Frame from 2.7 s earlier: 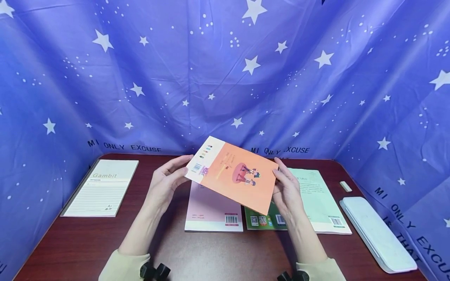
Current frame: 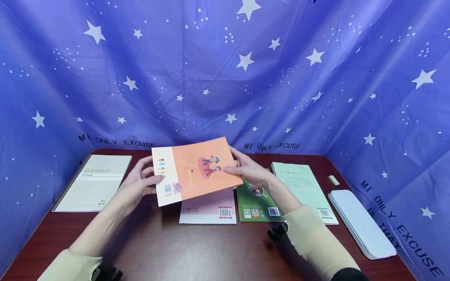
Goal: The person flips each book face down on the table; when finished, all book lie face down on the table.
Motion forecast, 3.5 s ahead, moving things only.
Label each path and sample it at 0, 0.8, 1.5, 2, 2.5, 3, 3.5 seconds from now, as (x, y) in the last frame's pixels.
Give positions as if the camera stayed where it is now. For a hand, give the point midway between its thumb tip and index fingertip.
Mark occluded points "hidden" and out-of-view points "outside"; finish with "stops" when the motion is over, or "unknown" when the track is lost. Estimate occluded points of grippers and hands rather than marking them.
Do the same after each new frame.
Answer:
orange book with white band: (196, 170) (173, 177) (156, 183) (151, 185) stops
left hand: (163, 167) (143, 174) (131, 187) (131, 193) (130, 197) stops
right hand: (227, 156) (206, 155) (184, 156) (176, 161) (173, 166) stops

